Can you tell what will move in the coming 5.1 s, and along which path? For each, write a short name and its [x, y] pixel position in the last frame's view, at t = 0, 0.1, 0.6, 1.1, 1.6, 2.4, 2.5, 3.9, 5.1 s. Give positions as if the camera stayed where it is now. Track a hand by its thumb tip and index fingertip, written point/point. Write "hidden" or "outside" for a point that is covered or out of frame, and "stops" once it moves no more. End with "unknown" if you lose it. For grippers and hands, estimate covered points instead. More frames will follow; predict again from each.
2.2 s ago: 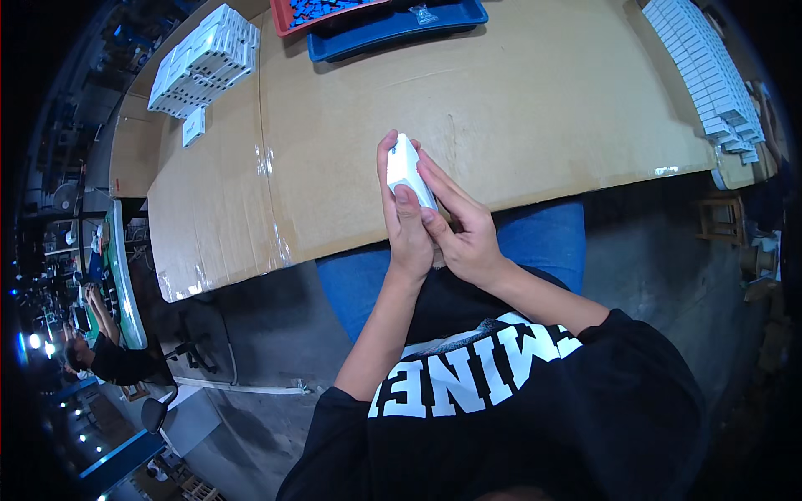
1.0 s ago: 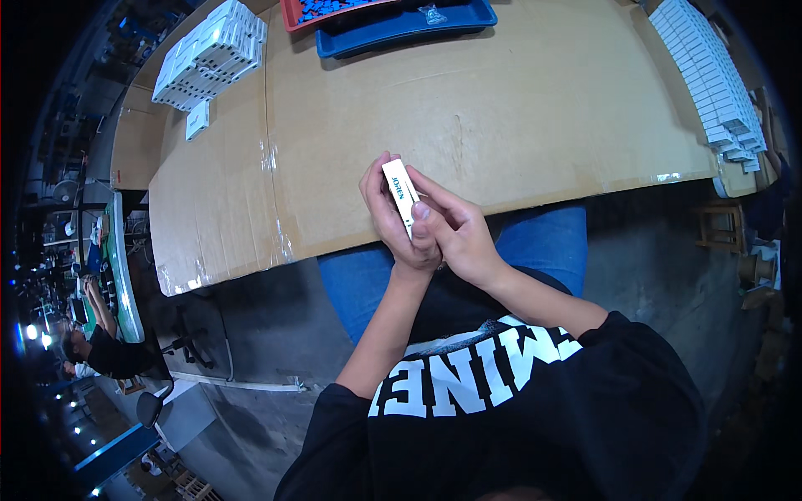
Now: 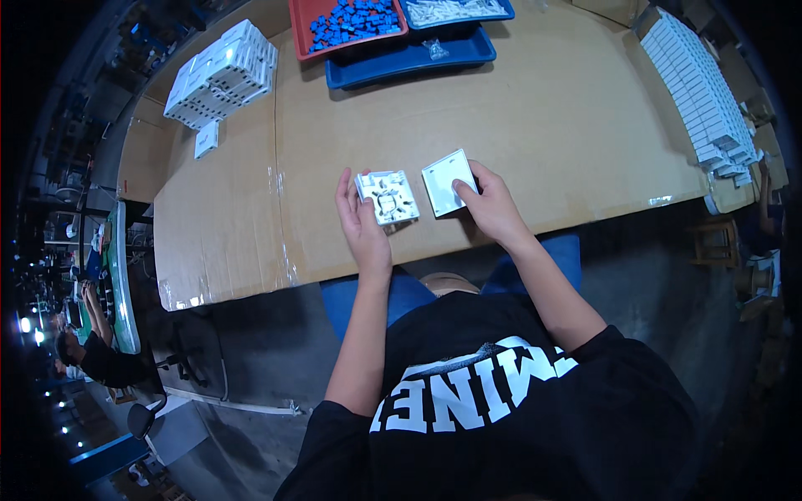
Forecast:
white plastic box base with moulded interior: [387, 198] [382, 198] [384, 169] [391, 175] stops
white square box lid: [449, 183] [456, 177] [447, 156] stops
small clear plastic bag: [435, 50] [435, 50] [435, 50] [435, 50] [427, 48] [405, 57] [413, 97] [414, 200] [432, 177]
left hand: [369, 196]/[351, 170] [368, 197]/[348, 170] [422, 215]/[408, 181] [421, 218]/[397, 187] [418, 217]/[399, 191] [389, 205]/[379, 189] [376, 174]/[377, 164] [389, 174]/[400, 189] [436, 194]/[433, 197]
right hand: [456, 183]/[448, 170] [463, 178]/[467, 155] [446, 187]/[448, 162] [436, 55]/[449, 48] [431, 61]/[449, 49] [414, 63]/[415, 72] [423, 103]/[423, 115] [426, 202]/[425, 201] [445, 181]/[447, 177]

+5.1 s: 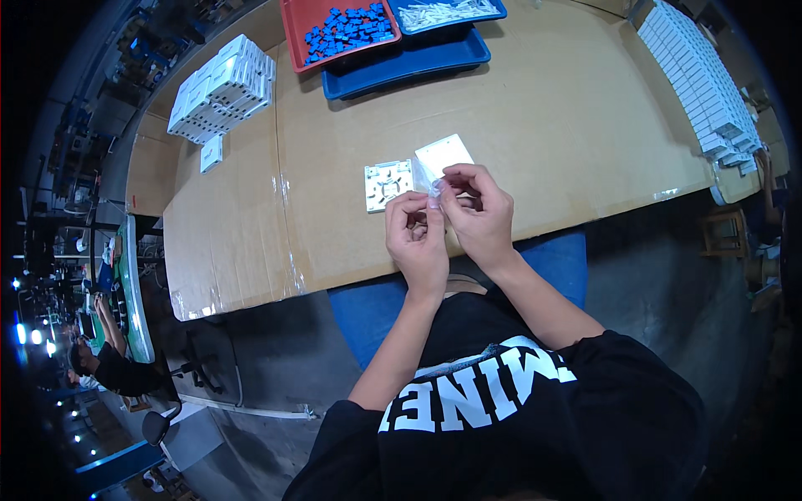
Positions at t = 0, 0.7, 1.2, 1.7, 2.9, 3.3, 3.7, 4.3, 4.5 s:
small clear plastic bag: [427, 185] [419, 198] [418, 220] [419, 229] [434, 226] [414, 222] [418, 221] stops
left hand: [434, 201]/[431, 204] [389, 193]/[401, 186] [441, 234]/[425, 194] [439, 230]/[428, 202] [421, 206]/[451, 215] [395, 200]/[432, 206] [398, 201]/[434, 206] [402, 201]/[441, 200] [403, 199]/[440, 198]
right hand: [442, 188]/[443, 183] [439, 194]/[431, 188] [434, 207]/[430, 207] [436, 210]/[432, 210] [448, 171]/[435, 180] [479, 8]/[475, 8] [479, 5]/[479, 2] [478, 11]/[478, 8] [476, 13]/[478, 11]

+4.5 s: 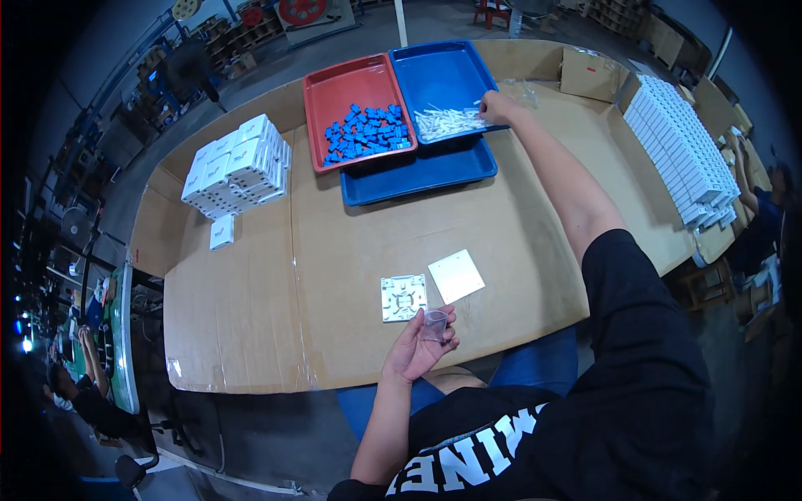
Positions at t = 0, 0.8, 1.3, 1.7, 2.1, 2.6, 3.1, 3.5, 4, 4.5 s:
small metal screw: hidden [470, 101] [459, 300] [447, 315] [444, 322] [442, 330] stops
right hand: [482, 116]/[483, 114] [475, 98]/[467, 95] [468, 291]/[465, 283] [455, 313]/[452, 312] [432, 317]/[433, 324] [430, 330]/[434, 333] [477, 160]/[478, 157] [477, 128]/[479, 121] [480, 109]/[480, 108] [476, 110]/[480, 108]

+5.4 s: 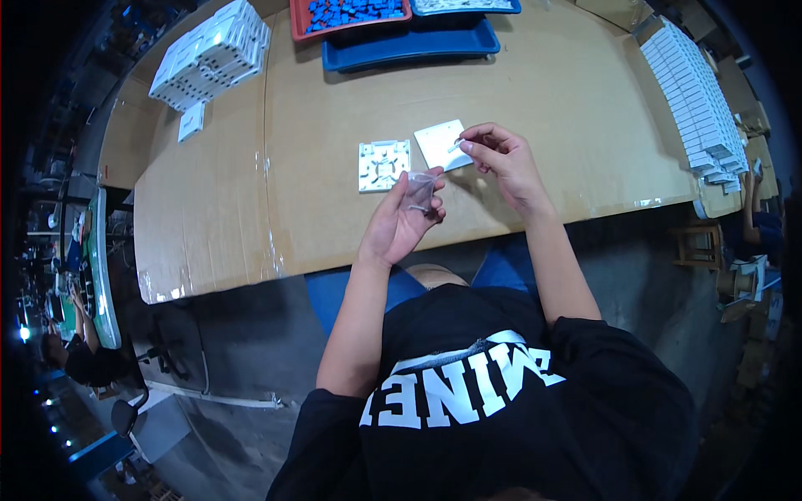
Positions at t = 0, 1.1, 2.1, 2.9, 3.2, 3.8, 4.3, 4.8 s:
white plastic wall anchor: [456, 145] hidden [416, 214] [416, 209] [415, 210] [421, 208] stops
small metal screw: hidden hidden hidden hidden [520, 32] [488, 127] [435, 175] hidden
right hand: [465, 146]/[462, 138] [418, 183]/[421, 193] [472, 104]/[465, 109] [504, 53]/[507, 54] [521, 41]/[516, 42] [492, 124]/[488, 120] [442, 173]/[435, 170] [431, 172]/[422, 181]

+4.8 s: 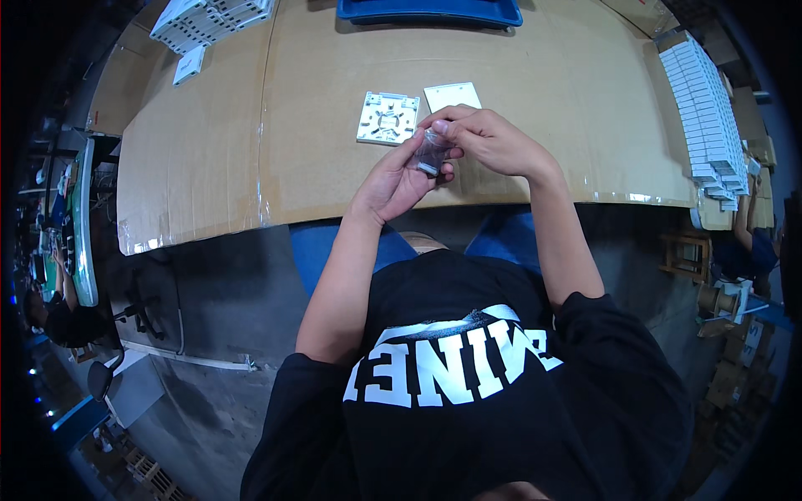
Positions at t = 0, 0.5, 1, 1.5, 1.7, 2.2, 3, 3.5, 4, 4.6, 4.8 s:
white plastic wall anchor: hidden hidden hidden [514, 36] [516, 33] [585, 44] [540, 70] [488, 86] [443, 130] [431, 140] hidden
right hand: [439, 126]/[427, 136] [425, 144]/[423, 156] [506, 52]/[504, 52] [507, 35]/[510, 32] [522, 38]/[523, 35] [593, 61]/[581, 48] [554, 87]/[536, 74] [505, 96]/[491, 87] [458, 127]/[450, 118] [439, 137]/[436, 145] [434, 137]/[431, 141]

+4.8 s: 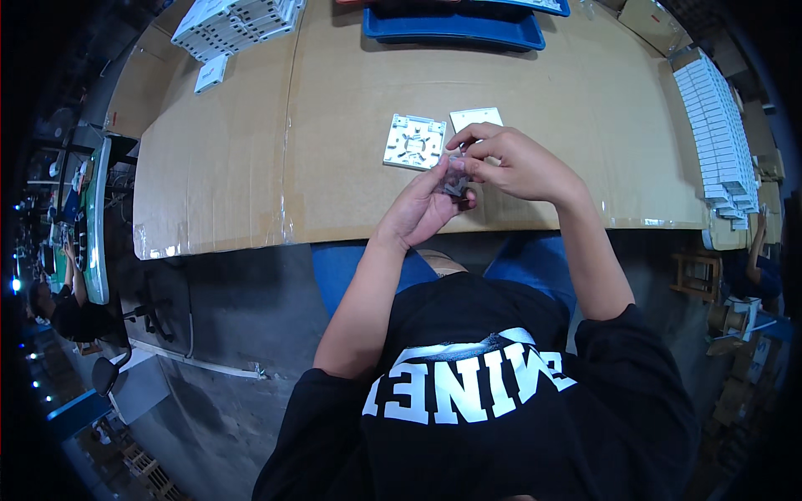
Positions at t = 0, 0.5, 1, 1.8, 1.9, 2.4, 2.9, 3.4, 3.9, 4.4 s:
small clear plastic bag: [455, 177] [449, 175] [460, 173] [453, 177] [450, 183] [452, 174] [454, 179] [454, 180] [488, 184] [484, 177]
thin clear plastic sleeve: hidden hidden hidden hidden hidden hidden hidden outside outside [508, 145]
left hand: [439, 155]/[468, 157] [439, 155]/[467, 154] [455, 187]/[477, 159] [438, 156]/[464, 153] [444, 162]/[464, 155] [437, 156]/[470, 157] [439, 160]/[475, 164] [437, 159]/[476, 165] [487, 163]/[501, 151] [464, 149]/[497, 154]
right hand: [463, 163]/[458, 165] [456, 175]/[454, 177] [467, 174]/[459, 172] [453, 160]/[446, 164] [453, 170]/[454, 178] [494, 9]/[490, 8] outside outside outside [533, 139]/[528, 131]

